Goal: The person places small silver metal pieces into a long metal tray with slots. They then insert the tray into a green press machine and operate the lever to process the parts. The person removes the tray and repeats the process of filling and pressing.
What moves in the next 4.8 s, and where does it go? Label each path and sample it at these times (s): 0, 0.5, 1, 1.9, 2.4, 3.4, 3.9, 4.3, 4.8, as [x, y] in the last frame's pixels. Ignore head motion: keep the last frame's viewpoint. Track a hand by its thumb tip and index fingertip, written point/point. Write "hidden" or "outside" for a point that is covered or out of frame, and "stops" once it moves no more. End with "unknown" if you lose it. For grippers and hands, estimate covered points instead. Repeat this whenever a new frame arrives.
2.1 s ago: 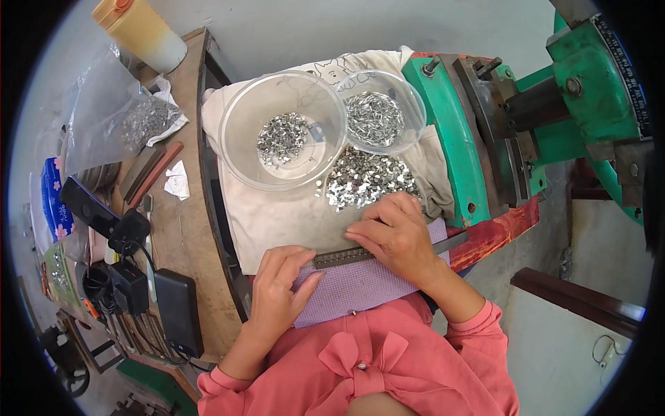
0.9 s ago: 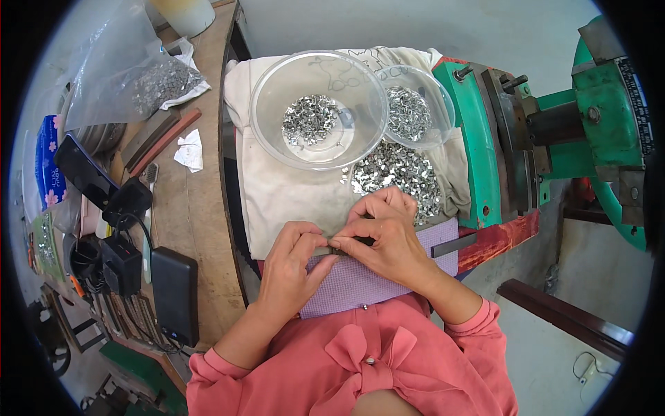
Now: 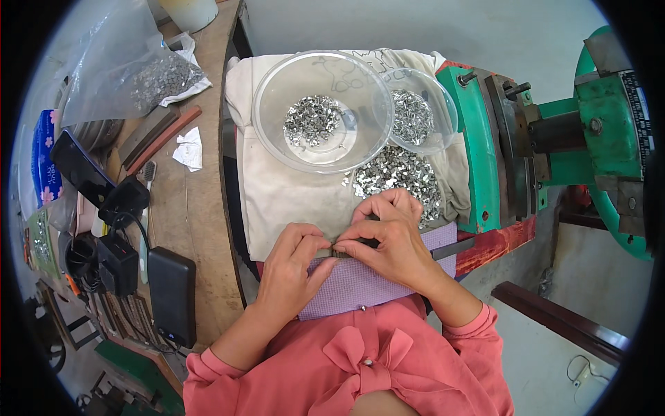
right hand: [339, 251]/[344, 241] [348, 250]/[352, 240] [354, 250]/[359, 240] [368, 249]/[373, 238] [374, 248]/[379, 239] [389, 245]/[392, 237] [386, 245]/[388, 238] [375, 246]/[378, 238] [392, 241]/[393, 234]

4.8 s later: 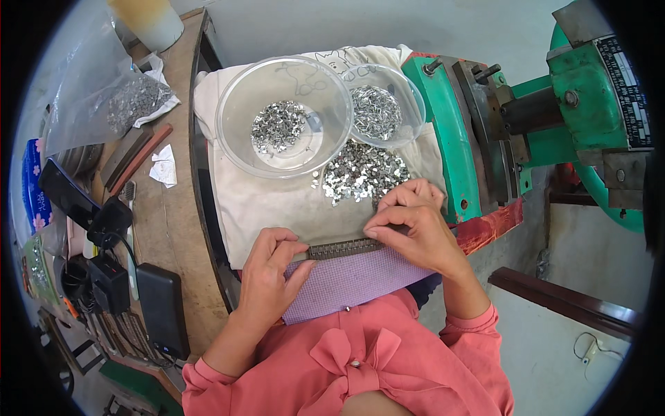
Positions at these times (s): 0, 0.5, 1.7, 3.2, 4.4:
small silver metal piece: hidden hidden hidden [367, 114] [383, 221]
right hand: [371, 238]/[371, 231] [373, 242]/[374, 234] [348, 236]/[350, 229] [374, 115]/[377, 112] [390, 227]/[386, 220]

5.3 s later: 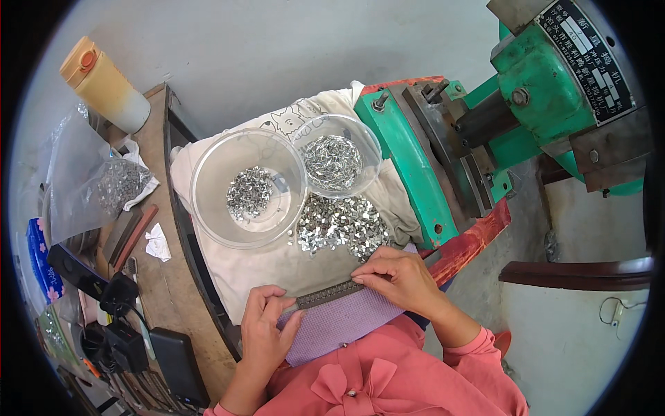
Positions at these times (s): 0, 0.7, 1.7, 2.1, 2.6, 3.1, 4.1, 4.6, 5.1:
slotted metal tray: [329, 294] [327, 294] [329, 293] [330, 291] [332, 292] [324, 301] [334, 300] [391, 299] [493, 223]
flat metal cover bar: [431, 259] [431, 259] [431, 259] [415, 270] [406, 276] [322, 296] [334, 294] [394, 293] [497, 221]
left hand: [299, 315]/[288, 304] [300, 314]/[288, 304] [299, 313]/[287, 302] [302, 312]/[290, 300] [296, 304]/[288, 302] [294, 301]/[287, 306] [305, 314]/[296, 300] [344, 317]/[352, 303] [470, 197]/[475, 189]
right hand: [359, 280]/[358, 275] [366, 289]/[365, 283] [380, 288]/[379, 282] [424, 274]/[428, 254] [416, 283]/[420, 267] [351, 297]/[345, 282] [361, 294]/[361, 275] [407, 294]/[414, 281] [486, 234]/[500, 226]

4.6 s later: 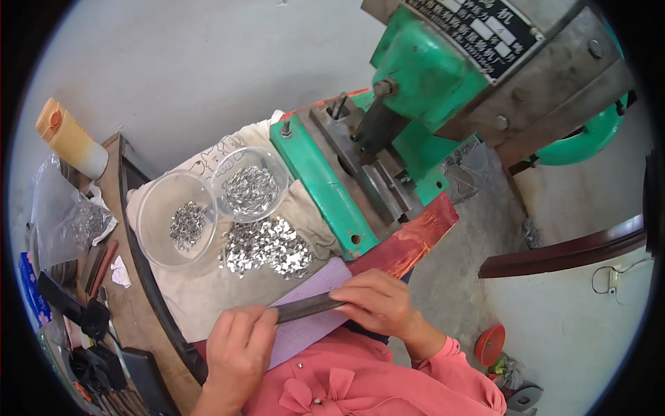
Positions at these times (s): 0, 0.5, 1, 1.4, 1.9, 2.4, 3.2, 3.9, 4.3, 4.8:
slotted metal tray: [306, 311] [414, 225] [424, 247] [412, 228] [395, 204] [392, 200] [377, 170] stops
flat metal cover bar: [306, 305] [417, 222] [426, 244] [414, 225] [397, 201] [393, 198] [378, 168] stops
green press handwheel: [584, 144] [584, 144] [584, 144] [584, 144] hidden hidden hidden [590, 161] [589, 159] hidden
sliding steel die holder: [390, 190] [390, 190] [390, 190] [390, 190] [390, 190] [390, 190] [381, 190] [383, 191] [375, 170] [375, 171]
left hand: [271, 330]/[272, 316] [381, 203]/[385, 194] [399, 216]/[401, 209] [390, 235]/[394, 217] [380, 232]/[393, 200] [377, 234]/[394, 205] [371, 233]/[360, 171] [380, 226]/[355, 167] [370, 190]/[344, 136] [371, 191]/[344, 135]
right hand: [335, 306]/[335, 293] [418, 238]/[429, 227] [419, 254]/[432, 246] [404, 238]/[415, 224] [410, 192]/[409, 178] [400, 187]/[398, 184] [533, 175]/[550, 170] [618, 118]/[610, 110] unknown

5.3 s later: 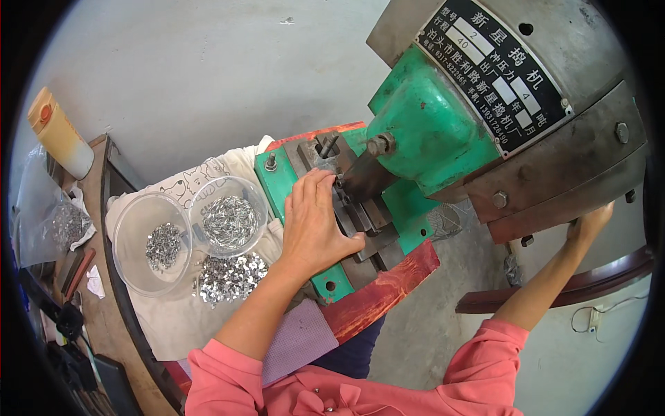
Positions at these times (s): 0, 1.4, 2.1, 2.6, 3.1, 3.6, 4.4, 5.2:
slotted metal tray: [359, 216] [359, 216] [359, 216] [359, 216] [359, 216] [367, 245] [394, 292] [252, 338]
flat metal cover bar: [362, 214] [362, 214] [362, 214] [362, 214] [362, 214] [370, 243] [397, 290] [245, 334]
green press handwheel: hidden [578, 215] [589, 206] [585, 211] stops
sliding steel die holder: [357, 217] [360, 219] [358, 244] [361, 243] [364, 243] stops
left hand: [351, 234]/[331, 174] [352, 236]/[331, 178] [354, 274]/[333, 214] [352, 279]/[332, 217] [363, 276]/[339, 205] [351, 234]/[346, 211] [323, 302]/[323, 286] [242, 345]/[237, 335]
right hand: [603, 180]/[601, 171] [612, 165]/[615, 152] [595, 182]/[587, 182] [427, 224]/[422, 214] [384, 222]/[381, 230] [371, 284]/[391, 275] [396, 311]/[403, 306] [276, 335]/[274, 317]

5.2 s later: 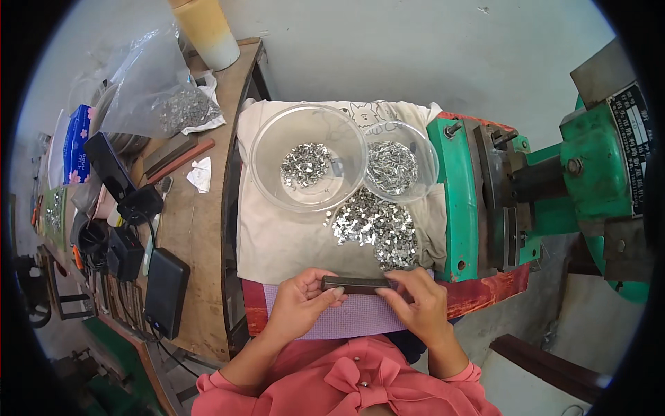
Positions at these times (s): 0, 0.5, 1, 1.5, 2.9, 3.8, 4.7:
slotted metal tray: [356, 287] [351, 286] [355, 283] [353, 285] [304, 135] [348, 294] [353, 293]
flat metal cover bar: [356, 281] [350, 279] [430, 297] [443, 301] [420, 293] [442, 300] [442, 300]
left hand: [338, 290]/[336, 279] [339, 292]/[337, 277] [339, 294]/[339, 278] [333, 285]/[339, 281] [280, 170]/[280, 158] [321, 288]/[320, 271] [316, 272]/[322, 263]
right hand: [380, 292]/[389, 275] [368, 296]/[370, 281] [433, 307]/[442, 294] [370, 297]/[370, 273] [391, 308]/[395, 295] [371, 308]/[367, 289] [369, 276]/[367, 268]

